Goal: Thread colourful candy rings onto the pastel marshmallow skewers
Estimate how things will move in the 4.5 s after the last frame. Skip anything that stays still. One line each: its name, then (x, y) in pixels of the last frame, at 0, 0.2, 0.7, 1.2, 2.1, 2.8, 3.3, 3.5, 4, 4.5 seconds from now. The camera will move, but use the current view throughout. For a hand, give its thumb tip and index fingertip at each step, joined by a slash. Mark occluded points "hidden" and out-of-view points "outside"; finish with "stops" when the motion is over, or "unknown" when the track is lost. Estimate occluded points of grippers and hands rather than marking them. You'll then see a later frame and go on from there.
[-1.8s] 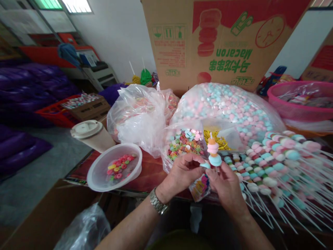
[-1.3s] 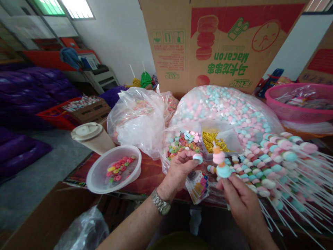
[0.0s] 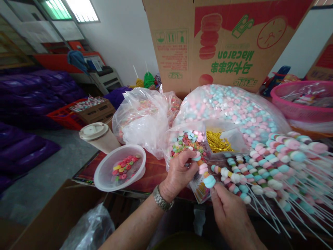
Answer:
pastel marshmallow skewer: (206, 173) (206, 173) (202, 174) (200, 175) (250, 167) (239, 171) stops
small blue and pink marshmallow: (196, 156) (197, 156) (192, 159) (195, 163) hidden hidden hidden hidden hidden hidden
crumpled grey rag: hidden hidden hidden hidden hidden hidden hidden outside (300, 189) (204, 171)
left hand: (196, 163)/(197, 157) (196, 158)/(196, 156) (194, 150)/(199, 157) (199, 153)/(200, 161) (186, 146)/(182, 144) (220, 165)/(215, 161) (289, 221)/(289, 217) (287, 225)/(285, 225) outside/(307, 195) (192, 190)/(196, 171)
right hand: (212, 188)/(210, 198) (211, 186)/(208, 197) (211, 188)/(207, 197) (207, 185)/(203, 192) (265, 190)/(264, 192) outside unknown

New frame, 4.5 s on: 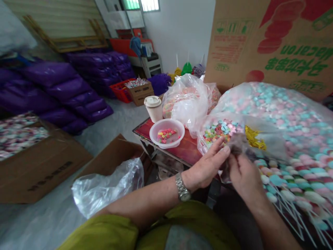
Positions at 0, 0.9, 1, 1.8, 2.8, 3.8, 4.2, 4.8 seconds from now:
pastel marshmallow skewer: (269, 166) (269, 166) (269, 166) (269, 166) (269, 166) (303, 180) (289, 184) (291, 180)
small blue and pink marshmallow: hidden hidden hidden hidden hidden (280, 162) (270, 170) (272, 164)
crumpled grey rag: (238, 149) (194, 137) stops
stack of printed clear wrappers: (230, 158) (231, 164) (230, 165) (222, 158) (244, 161) (253, 156) stops
printed clear wrapper: hidden hidden hidden hidden (245, 160) (251, 155) (250, 154) (253, 153)
left hand: (233, 152)/(236, 143) (226, 161)/(234, 146) (227, 166)/(236, 152) (223, 154)/(223, 154) (241, 164)/(235, 165) (241, 154)/(236, 156) (240, 152)/(231, 156) (242, 152)/(232, 157)
right hand: (229, 155)/(224, 150) (244, 168)/(246, 177) (239, 165)/(242, 170) (226, 155)/(225, 154) (251, 162)/(247, 167) outside outside/(327, 204) outside/(326, 197)

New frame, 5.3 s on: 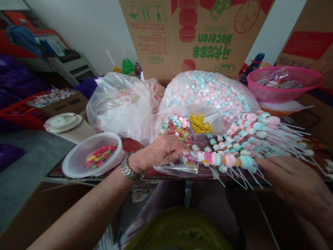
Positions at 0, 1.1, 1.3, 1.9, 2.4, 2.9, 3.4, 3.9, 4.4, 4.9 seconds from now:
pastel marshmallow skewer: (233, 161) (233, 163) (244, 152) (231, 162) (239, 150) (229, 163) (227, 168) (214, 164) (200, 153) (202, 115)
small blue and pink marshmallow: (216, 159) (216, 161) (226, 147) (215, 157) (223, 142) (213, 158) (211, 167) (199, 154) (190, 144) (192, 99)
printed clear wrapper: (197, 156) (198, 153) (200, 150) (198, 152) (201, 147) (197, 152) (198, 158) (195, 156) (170, 123) (184, 156)
left hand: (188, 153)/(184, 158) (188, 151)/(182, 157) (188, 151)/(182, 158) (188, 149)/(182, 156) (190, 150)/(188, 156) (188, 148)/(184, 154) (193, 150)/(189, 155) (203, 149)/(201, 148) (189, 128)/(188, 132) (189, 160)/(186, 166)
right hand: (273, 169)/(254, 164) (274, 171)/(255, 167) (280, 168)/(264, 160) (266, 174)/(251, 165) (264, 169)/(256, 160) (264, 176)/(249, 168) (258, 177)/(245, 173) (240, 176)/(232, 173) (214, 168)/(210, 171) (203, 151)/(206, 139)

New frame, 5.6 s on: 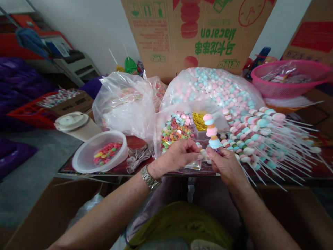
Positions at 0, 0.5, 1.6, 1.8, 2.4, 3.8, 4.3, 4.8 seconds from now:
pastel marshmallow skewer: (212, 134) (228, 156) (200, 151) (198, 150) (189, 149) (184, 147) (184, 148) (185, 152)
small blue and pink marshmallow: (209, 119) (213, 146) hidden hidden hidden hidden hidden hidden
printed clear wrapper: (197, 153) (195, 147) (190, 136) (189, 136) (181, 137) (179, 143) (181, 145) (183, 150)
left hand: (203, 156)/(199, 157) (187, 149)/(189, 152) (194, 130)/(182, 120) (190, 135)/(186, 130) (179, 132)/(190, 135) (181, 128)/(185, 136) (183, 135)/(190, 141) (178, 130)/(181, 140)
right hand: (207, 147)/(212, 160) (247, 173)/(240, 165) (206, 164)/(205, 174) (201, 163)/(203, 177) (194, 161)/(199, 173) (202, 163)/(197, 163) (196, 163)/(194, 172) (202, 168)/(198, 166)

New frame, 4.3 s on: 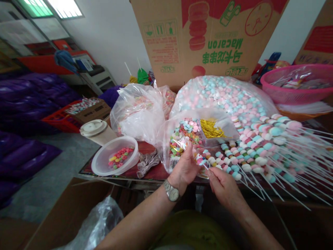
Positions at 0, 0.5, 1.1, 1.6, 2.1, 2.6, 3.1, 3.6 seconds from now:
pastel marshmallow skewer: (194, 155) (194, 158) (198, 153) (200, 154) (192, 151) (189, 168) (193, 178) (194, 169)
printed clear wrapper: (190, 151) (192, 156) (196, 150) (199, 152) (191, 149) (191, 168) (193, 176) (198, 166)
left hand: (193, 141)/(199, 147) (188, 136)/(190, 146) (199, 144)/(204, 150) (209, 160)/(217, 164) (205, 151)/(210, 161) (200, 175)/(205, 167) (201, 156)/(201, 168) (203, 170)/(209, 175)
right hand: (206, 170)/(204, 179) (212, 176)/(207, 173) (209, 170)/(205, 174) (211, 166)/(208, 171) (204, 169)/(202, 170) (213, 165)/(218, 175) (202, 163)/(202, 169) (219, 147)/(216, 153)

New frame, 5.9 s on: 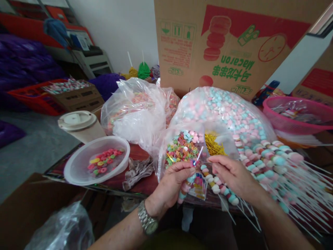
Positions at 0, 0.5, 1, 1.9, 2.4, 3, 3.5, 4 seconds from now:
pastel marshmallow skewer: (186, 187) (196, 197) (194, 206) (197, 185) (230, 202) hidden hidden hidden
printed clear wrapper: (187, 184) (196, 196) (196, 204) (197, 185) (229, 197) hidden hidden hidden
gold twist tie: (208, 161) (201, 178) (201, 182) hidden hidden hidden hidden hidden
printed clear wrapper: hidden hidden hidden hidden hidden hidden (213, 174) (214, 202)
left hand: (196, 170)/(193, 171) (206, 180)/(205, 182) (207, 188)/(206, 190) unknown
right hand: (214, 162)/(208, 162) (211, 183)/(207, 176) (209, 188)/(207, 186) (194, 189)/(196, 204) (236, 219)/(230, 213) (224, 197)/(224, 190) (229, 177)/(228, 183) (215, 207)/(212, 204)

